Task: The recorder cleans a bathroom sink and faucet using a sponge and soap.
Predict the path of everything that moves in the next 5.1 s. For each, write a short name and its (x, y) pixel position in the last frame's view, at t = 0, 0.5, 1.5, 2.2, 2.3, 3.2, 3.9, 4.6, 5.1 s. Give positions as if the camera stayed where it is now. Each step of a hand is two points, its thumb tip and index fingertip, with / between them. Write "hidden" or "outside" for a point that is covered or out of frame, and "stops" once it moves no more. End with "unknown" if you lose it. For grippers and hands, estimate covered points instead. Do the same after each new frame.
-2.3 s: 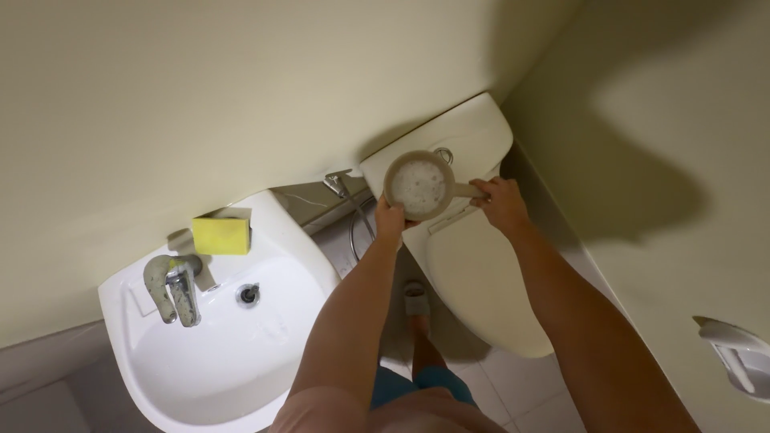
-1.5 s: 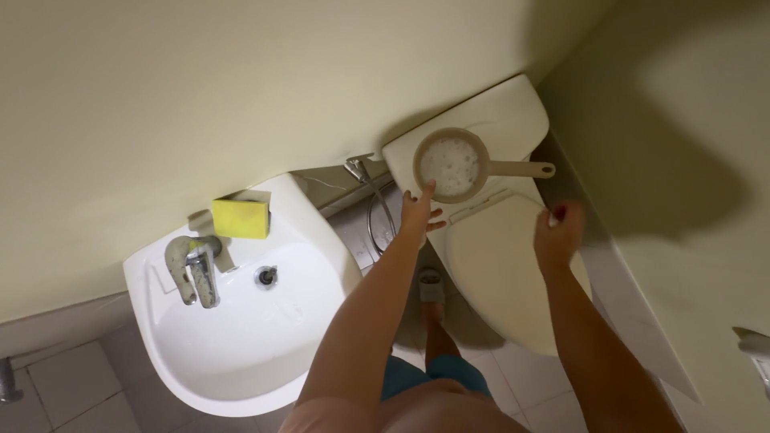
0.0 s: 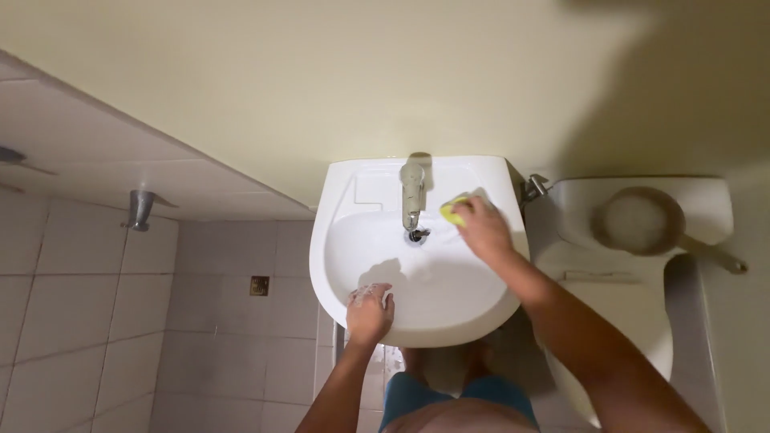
yellow and green sponge: (455, 210) (639, 224) (636, 216) (416, 163) (414, 177) (370, 216) (377, 181) (372, 221) (357, 165)
left hand: (389, 296)/(388, 287) (383, 292)/(379, 286) (383, 294)/(380, 295) (398, 258)/(401, 246) (392, 247)/(398, 234) (340, 239)/(334, 207) (349, 234)/(334, 203) (347, 233)/(327, 206) (344, 232)/(335, 203)
right hand: (460, 229)/(457, 210) (645, 219)/(646, 216) (639, 213)/(648, 212) (403, 180)/(397, 165) (412, 196)/(402, 186) (362, 229)/(353, 207) (358, 191)/(358, 166) (373, 223)/(377, 224) (360, 163)/(355, 148)

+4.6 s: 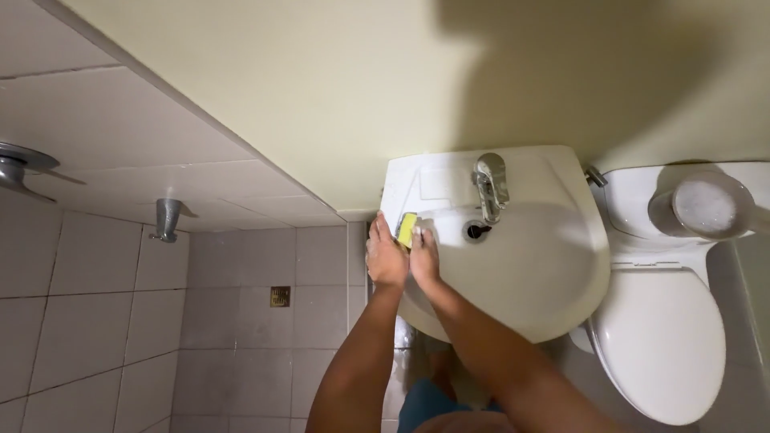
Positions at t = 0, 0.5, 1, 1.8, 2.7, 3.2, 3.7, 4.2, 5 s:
yellow and green sponge: (408, 229) (400, 171) (402, 177) (446, 187) (521, 185) (502, 161) (554, 185) (582, 175) (541, 186)
left hand: (399, 241)/(378, 214) (394, 240)/(385, 211) (410, 234)/(381, 217) (400, 247)/(392, 206) (490, 231)/(474, 182) (501, 229)/(476, 179) (515, 220)/(477, 184) (490, 226)/(476, 183) (475, 232)/(461, 191)
right hand: (416, 231)/(419, 232) (416, 170)/(411, 154) (409, 186)/(406, 170) (441, 210)/(440, 201) (522, 218)/(510, 198) (516, 176)/(505, 159) (565, 198)/(556, 191) (592, 189)/(587, 178) (520, 201)/(517, 189)

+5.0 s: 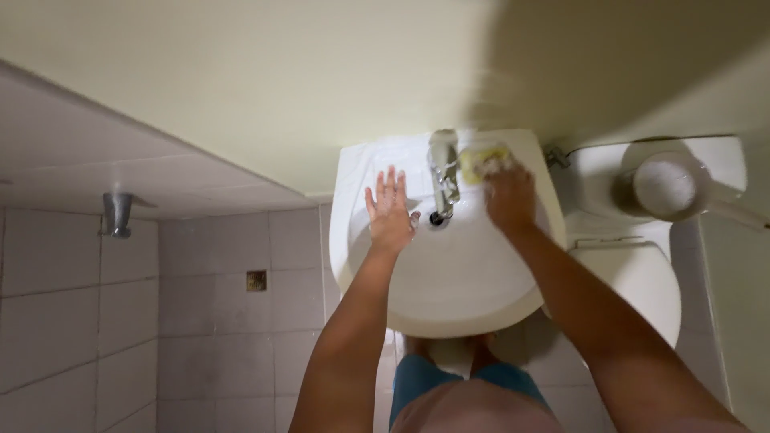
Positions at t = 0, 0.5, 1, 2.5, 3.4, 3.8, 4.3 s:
yellow and green sponge: (484, 164) (501, 171) (434, 194) (347, 165) (361, 170) (392, 170) (387, 178)
left hand: (418, 216)/(399, 174) (399, 225)/(393, 181) (361, 246)/(352, 202) (368, 242)/(336, 208) (372, 229)/(337, 205) stops
right hand: (463, 181)/(460, 168) (505, 193)/(506, 181) (428, 213)/(433, 203) (360, 176)/(355, 172) (373, 176)/(366, 165) (407, 191)/(411, 176) (398, 196)/(396, 176)

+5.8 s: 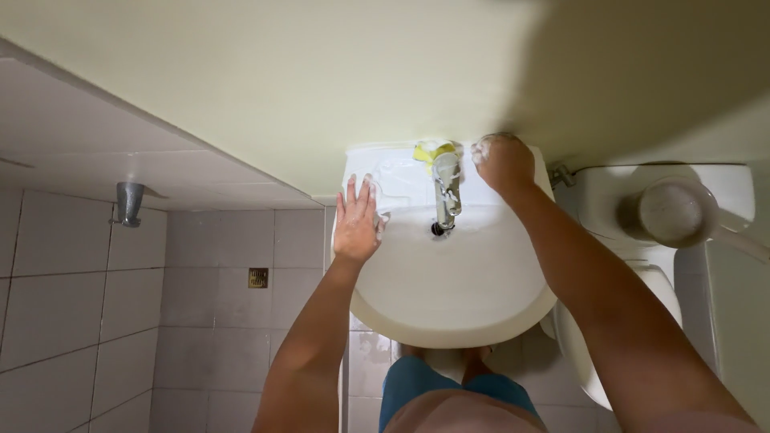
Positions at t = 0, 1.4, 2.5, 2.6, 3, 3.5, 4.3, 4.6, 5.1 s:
yellow and green sponge: (433, 153) (482, 166) (498, 169) (504, 187) (440, 168) (444, 203) (387, 181) (415, 173) (440, 218)
left hand: (383, 218)/(371, 186) (395, 208)/(371, 180) (407, 219)/(380, 186) (405, 217)/(380, 186) (388, 237)/(386, 202) (346, 249)/(332, 214) (345, 230)/(335, 221) (344, 231)/(329, 206) (345, 231)/(337, 218)
right hand: (474, 163)/(481, 159) (483, 185)/(486, 174) (489, 180)/(506, 174) (496, 204)/(503, 189) (447, 197)/(444, 182) (424, 208)/(438, 191) (379, 205)/(384, 184) (399, 185)/(406, 181) (441, 224)/(450, 217)

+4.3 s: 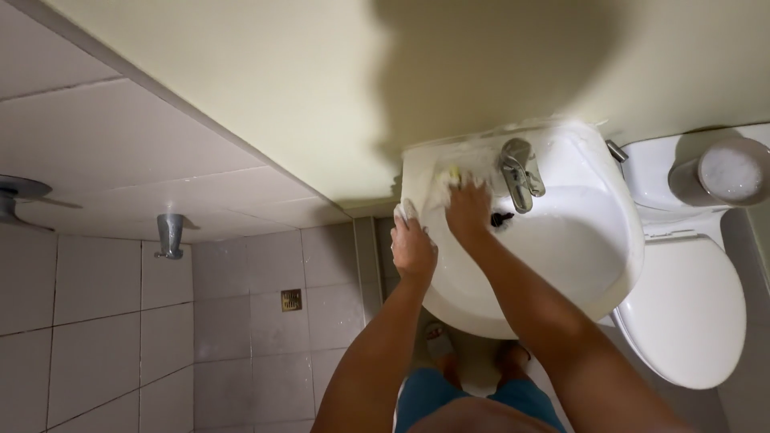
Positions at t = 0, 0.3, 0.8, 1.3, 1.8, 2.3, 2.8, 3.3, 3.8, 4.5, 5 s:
yellow and green sponge: (456, 179) (485, 169) (509, 212) (498, 193) (503, 202) (492, 167) (493, 178) (521, 192) (505, 177) (483, 154) (480, 143)
left hand: (426, 232)/(415, 224) (427, 233)/(409, 209) (427, 233)/(415, 221) (423, 233)/(400, 198) (493, 229)/(482, 211) (491, 171)/(484, 167) (496, 179)/(486, 166) (514, 225)/(512, 208) (510, 212)/(500, 190) (497, 192)/(486, 179) (510, 189)/(491, 178)
right hand: (449, 204)/(451, 183) (468, 183)/(473, 178) (509, 218)/(517, 210) (501, 200)/(526, 185) (510, 203)/(519, 188) (515, 168)/(509, 163) (509, 182)/(499, 180) (521, 187)/(503, 190) (501, 184)/(487, 185) (481, 168)/(471, 145) (486, 167)/(471, 144)

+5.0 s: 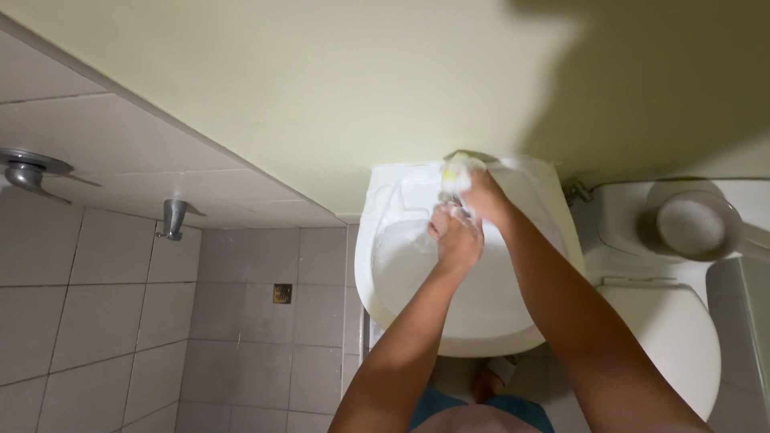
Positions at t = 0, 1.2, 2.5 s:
yellow and green sponge: (454, 176) (473, 214) (494, 166)
left hand: (479, 222)/(464, 209) (474, 184)/(471, 171) (491, 187)/(479, 149)
right hand: (458, 198)/(445, 175) (481, 222)/(474, 218) (477, 202)/(481, 181)

